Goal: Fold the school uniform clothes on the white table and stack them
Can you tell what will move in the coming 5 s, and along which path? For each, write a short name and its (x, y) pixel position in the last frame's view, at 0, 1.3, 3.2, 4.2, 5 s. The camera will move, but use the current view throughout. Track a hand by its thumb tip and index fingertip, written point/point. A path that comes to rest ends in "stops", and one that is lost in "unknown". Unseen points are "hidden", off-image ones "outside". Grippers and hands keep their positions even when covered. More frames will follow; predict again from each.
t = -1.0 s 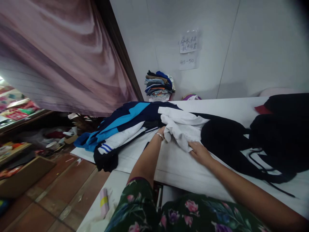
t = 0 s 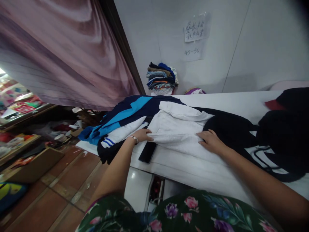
white hoodie with black sleeves and hood: (205, 132) (206, 128) (223, 122) (215, 129) (213, 131)
left hand: (153, 140)/(152, 135) (160, 120)/(158, 116) (192, 126)/(206, 123) (162, 120)/(158, 120) (157, 123)/(155, 118)
right hand: (200, 141)/(196, 135) (207, 133)/(207, 132) (223, 143)/(211, 125) (230, 160)/(225, 150) (229, 168)/(222, 164)

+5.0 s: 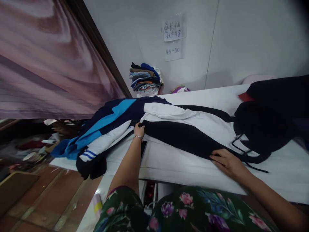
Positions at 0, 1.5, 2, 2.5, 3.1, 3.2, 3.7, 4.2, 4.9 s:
white hoodie with black sleeves and hood: (198, 127) hidden (209, 130) (209, 136) (210, 133) (210, 133) (208, 132) (203, 134) (204, 129)
right hand: (214, 161)/(208, 158) (277, 144)/(278, 141) (292, 137)/(299, 132) (290, 147)/(298, 134) (197, 163)/(190, 148) (198, 163)/(192, 149) (200, 162)/(193, 149) (186, 114)/(182, 111) (193, 91)/(195, 96)

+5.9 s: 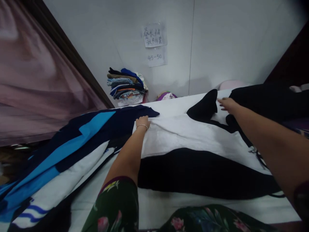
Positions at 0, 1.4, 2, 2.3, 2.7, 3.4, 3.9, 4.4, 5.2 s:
white hoodie with black sleeves and hood: (200, 143) (196, 144) (198, 143) (198, 142) (207, 147) (199, 146) (202, 147) (199, 143) (202, 142)
left hand: (149, 121)/(148, 119) (158, 132)/(155, 125) (167, 146)/(165, 138) (174, 173)/(173, 158) (163, 166)/(161, 155) (143, 164)/(134, 162) (134, 157)/(132, 160) (137, 155)/(134, 155) (169, 165)/(172, 161)

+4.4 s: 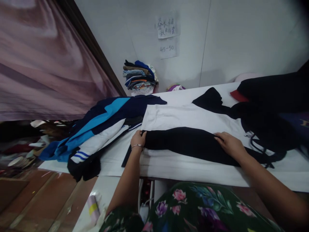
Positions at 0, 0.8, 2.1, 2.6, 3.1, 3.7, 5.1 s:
white hoodie with black sleeves and hood: (198, 126) (200, 125) (201, 126) (201, 125) (202, 128) (203, 126) (209, 137)
left hand: (146, 132)/(143, 132) (170, 140)/(173, 138) (176, 144)/(176, 133) (173, 138)/(172, 128) (173, 138)/(172, 129) (160, 109)/(161, 107) (171, 128)/(172, 125)
right hand: (216, 138)/(213, 135) (254, 158)/(244, 151) (216, 158)/(211, 144) (224, 105)/(222, 102) unknown

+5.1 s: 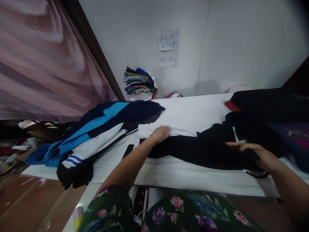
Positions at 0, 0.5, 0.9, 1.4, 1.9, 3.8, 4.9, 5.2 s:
white hoodie with black sleeves and hood: (205, 143) (199, 142) (195, 143) (193, 141) (209, 144) (198, 142) (193, 140) (192, 140)
left hand: (169, 133)/(169, 131) (192, 134)/(189, 137) (218, 146)/(209, 132) (221, 144)/(224, 141) (231, 134)/(228, 116) (146, 129)/(144, 130) (168, 136)/(167, 132) (166, 136)/(168, 134)
right hand: (243, 150)/(241, 153) (245, 156)/(242, 159) (246, 155)/(245, 158) (241, 160)/(235, 149) (241, 149)/(237, 132) (216, 121)/(216, 119) (213, 123)/(209, 122) (220, 123)/(215, 118)

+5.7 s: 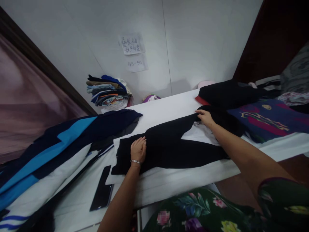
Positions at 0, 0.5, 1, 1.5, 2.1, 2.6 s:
left hand: (145, 142)/(147, 140) (147, 144)/(149, 143) (182, 137)/(179, 132) (179, 140)/(177, 140) (181, 141)/(179, 139) (137, 142)/(133, 140)
right hand: (198, 116)/(194, 112) (198, 119)/(197, 115) (195, 124)/(197, 123) (198, 123)/(197, 118) (196, 122)/(194, 114) (186, 128)/(184, 124)

